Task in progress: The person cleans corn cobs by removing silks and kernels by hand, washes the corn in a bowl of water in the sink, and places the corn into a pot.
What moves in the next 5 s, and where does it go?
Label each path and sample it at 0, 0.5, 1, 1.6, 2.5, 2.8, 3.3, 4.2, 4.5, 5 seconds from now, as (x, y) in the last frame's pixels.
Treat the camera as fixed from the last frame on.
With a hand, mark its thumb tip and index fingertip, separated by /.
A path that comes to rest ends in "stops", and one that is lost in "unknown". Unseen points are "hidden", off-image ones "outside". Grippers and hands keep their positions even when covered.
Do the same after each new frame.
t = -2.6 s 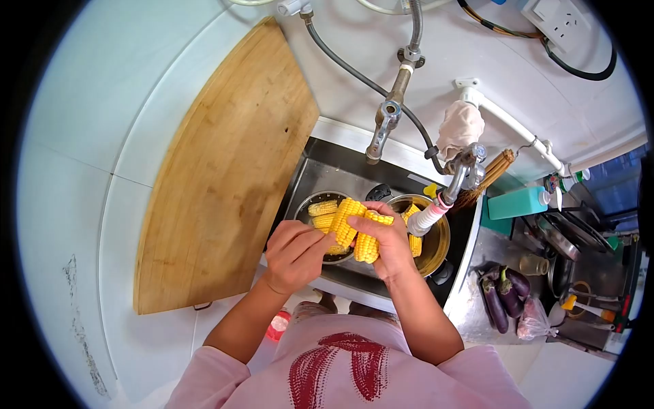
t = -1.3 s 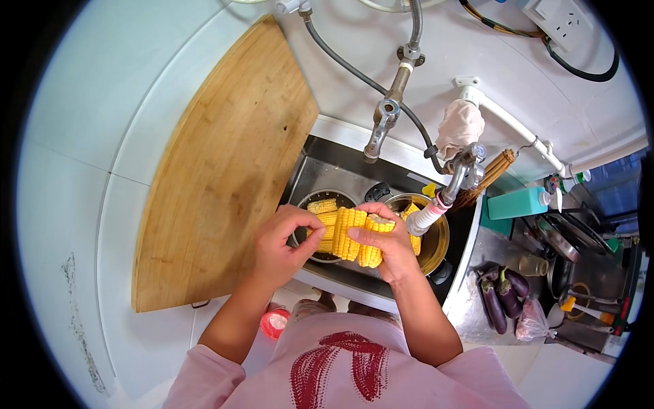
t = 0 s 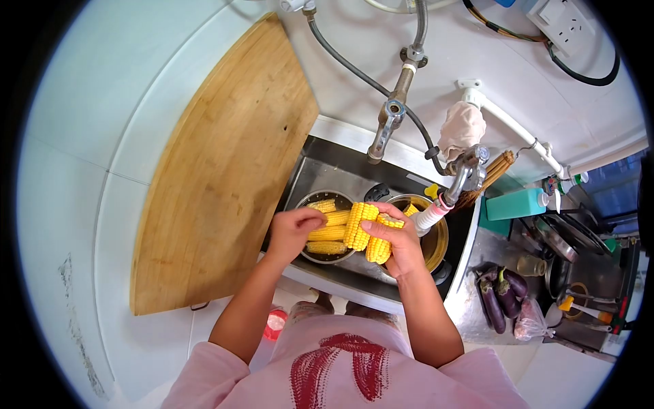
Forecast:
pair of short yellow corn pieces: (371, 232) (363, 229) (359, 223) (352, 222) (349, 229) (345, 231) (357, 226) (348, 228) (348, 228) (344, 233)
left hand: (318, 227)/(320, 217) (327, 221)/(320, 203) (330, 232)/(324, 222) (328, 234)/(328, 229) (298, 277)/(299, 270) (302, 267)/(302, 263) (313, 238)/(314, 235) (326, 230)/(325, 229) (320, 231)/(317, 228) (320, 238)/(317, 235)
right hand: (363, 223)/(367, 207) (354, 225)/(362, 212) (354, 218)/(357, 200) (344, 219)/(346, 196) (344, 221)/(348, 211) (342, 223)/(344, 214) (355, 217)/(360, 207) (335, 220)/(343, 205) (340, 219)/(349, 206) (354, 218)/(338, 194)

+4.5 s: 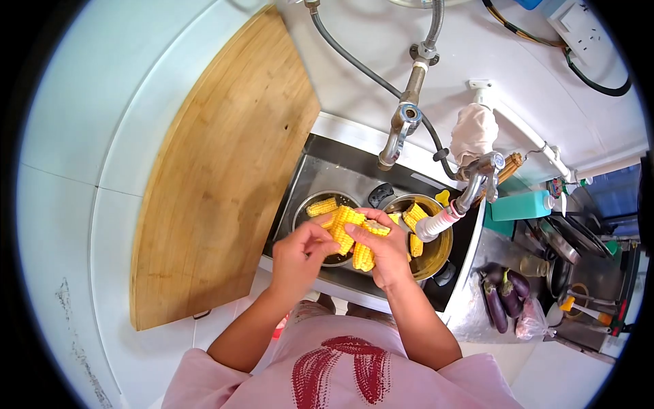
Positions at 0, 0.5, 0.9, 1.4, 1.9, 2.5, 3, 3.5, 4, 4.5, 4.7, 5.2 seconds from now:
pair of short yellow corn pieces: (357, 237) (353, 244) (355, 251) (351, 253) (350, 263) (356, 254) (351, 265) (351, 264) (363, 261) (366, 255) (368, 253) (367, 249)
left hand: (327, 241)/(324, 238) (328, 250)/(325, 246) (345, 263)/(345, 241) (327, 253)/(327, 234) (327, 260)/(332, 248) (346, 254)/(344, 228) (340, 257)/(342, 241) (332, 244)/(330, 239) (341, 247)/(345, 236) (343, 246)/(343, 245) (344, 250)/(345, 251) (345, 204)/(344, 205)
right hand: (348, 228)/(357, 212) (364, 230)/(346, 201) (379, 221)/(344, 210) (348, 272)/(344, 213) (356, 266)/(343, 222) (339, 264)/(353, 225) (355, 259)/(343, 234) (348, 266)/(343, 234) (347, 260)/(352, 235) (342, 262)/(359, 233) (347, 258)/(365, 229) (359, 252)/(368, 225)

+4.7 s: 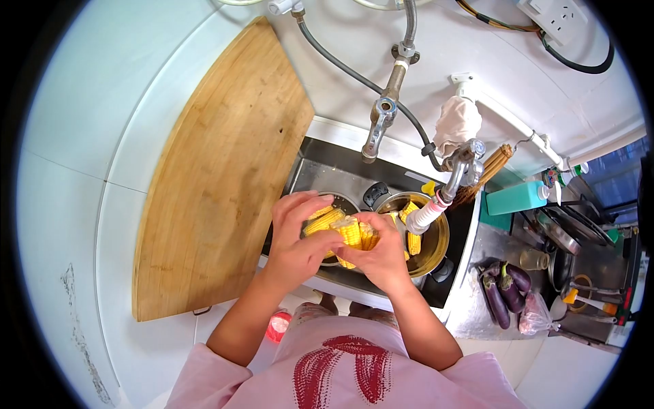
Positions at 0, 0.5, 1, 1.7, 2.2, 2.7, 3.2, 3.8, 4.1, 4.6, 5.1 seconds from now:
pair of short yellow corn pieces: (354, 239) (354, 237) (366, 206) (381, 185) (360, 182) (356, 229) (336, 243) (403, 237) (404, 249) stops
yellow corn cob with pale end: (320, 212) (320, 212) (320, 212) (320, 212) (320, 212) (320, 212) (320, 212) (320, 212) (319, 206) (315, 213) (314, 190)
left hand: (331, 239)/(332, 238) (331, 194)/(329, 194) (412, 96)/(408, 100) (372, 165)/(379, 163) (385, 157)/(366, 120) (346, 168)/(336, 130) (308, 242)/(308, 227) (315, 222)/(309, 208) (323, 221)/(309, 216) (327, 225)/(315, 227) (326, 240)/(315, 219)
right hand: (337, 249)/(354, 221) (349, 243)/(357, 217) (375, 175)/(356, 173) (370, 178)/(386, 157) (342, 163)/(348, 162) (348, 217)/(352, 213) (323, 240)/(328, 233) (391, 239)/(401, 226) (360, 246)/(359, 239) (345, 243)/(346, 233) (337, 211)/(329, 207)

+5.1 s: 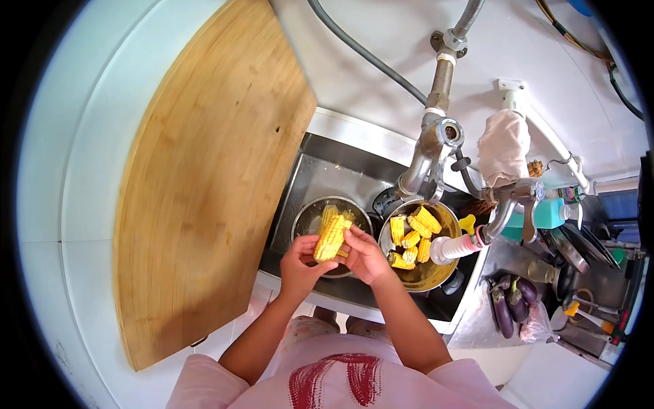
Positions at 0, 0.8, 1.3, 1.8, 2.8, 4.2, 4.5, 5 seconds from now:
yellow corn cob with pale end: (331, 238) (326, 253) (295, 233) (301, 232) hidden (323, 246) stops
left hand: (334, 263)/(320, 237) (312, 255)/(315, 248) (295, 243)/(299, 239) (304, 248)/(316, 241) (323, 246)/(319, 241) (332, 247)/(327, 241) (328, 244)/(325, 241) (310, 234)/(312, 235)
right hand: (348, 232)/(337, 224) (351, 234)/(347, 236) (337, 221)/(340, 222) (327, 233)/(330, 221) unknown

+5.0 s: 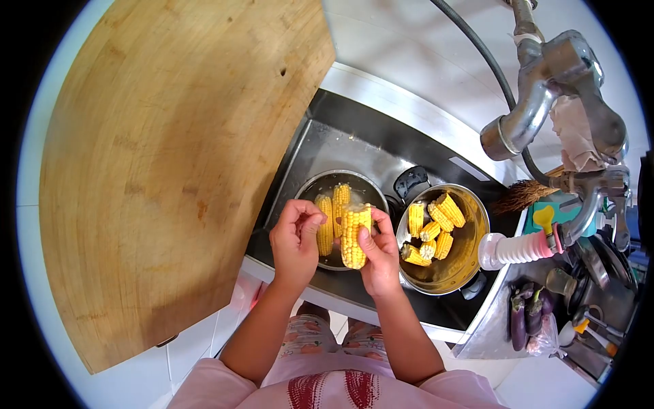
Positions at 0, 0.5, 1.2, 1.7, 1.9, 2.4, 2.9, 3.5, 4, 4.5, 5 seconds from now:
yellow corn cob with pale end: (356, 236) (356, 232) (362, 231) (369, 232) (367, 231) (365, 230) (370, 225) (383, 227) (373, 222) (357, 219) (360, 219)
left hand: (315, 213)/(317, 215) (341, 220)/(341, 211) (342, 225)/(343, 217) (342, 227)/(343, 223) (341, 228)/(339, 224) (322, 216)/(319, 218) (325, 231)/(314, 227) (344, 220)/(337, 187) (342, 240)/(340, 225) (351, 223)/(344, 211) (331, 223)/(331, 224)
right hand: (361, 229)/(362, 209) (344, 244)/(363, 212) (347, 246)/(364, 217) (353, 245)/(370, 219) (353, 245)/(370, 218) (361, 249)/(378, 206) (380, 240)/(384, 200) (396, 211)/(397, 194) (395, 203)/(380, 187) (372, 204)/(367, 184) (372, 201)/(370, 183)

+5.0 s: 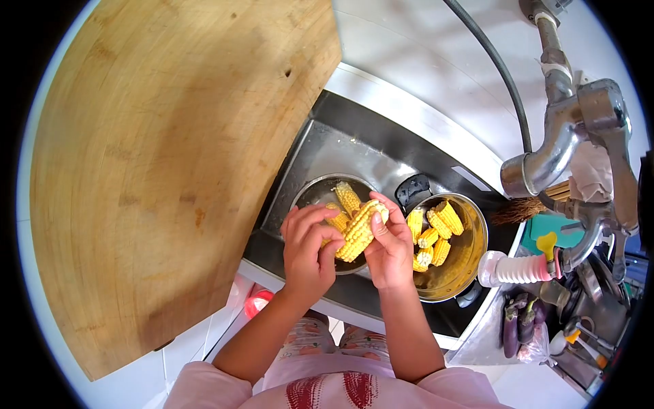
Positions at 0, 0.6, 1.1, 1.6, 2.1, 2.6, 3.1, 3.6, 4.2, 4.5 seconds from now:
yellow corn cob with pale end: (362, 231) (362, 231) (368, 231) (373, 236) (380, 236) (391, 239) (399, 246) (398, 243) (386, 242) (382, 244)
left hand: (333, 235)/(333, 236) (341, 230)/(338, 226) (342, 239)/(340, 233) (346, 241)/(345, 241) (343, 255)/(338, 253) (359, 258)/(355, 252) (365, 266)/(359, 254) (372, 260)/(368, 250) (372, 243)/(373, 234) (353, 235)/(352, 233)
right hand: (375, 214)/(374, 194) (375, 217)/(369, 192) (398, 213)/(378, 192) (405, 211)/(379, 191) (410, 214)/(390, 189) (402, 231)/(409, 198) (419, 238)/(416, 202) (409, 237)/(414, 200) (407, 234)/(401, 190) (410, 231)/(400, 189)

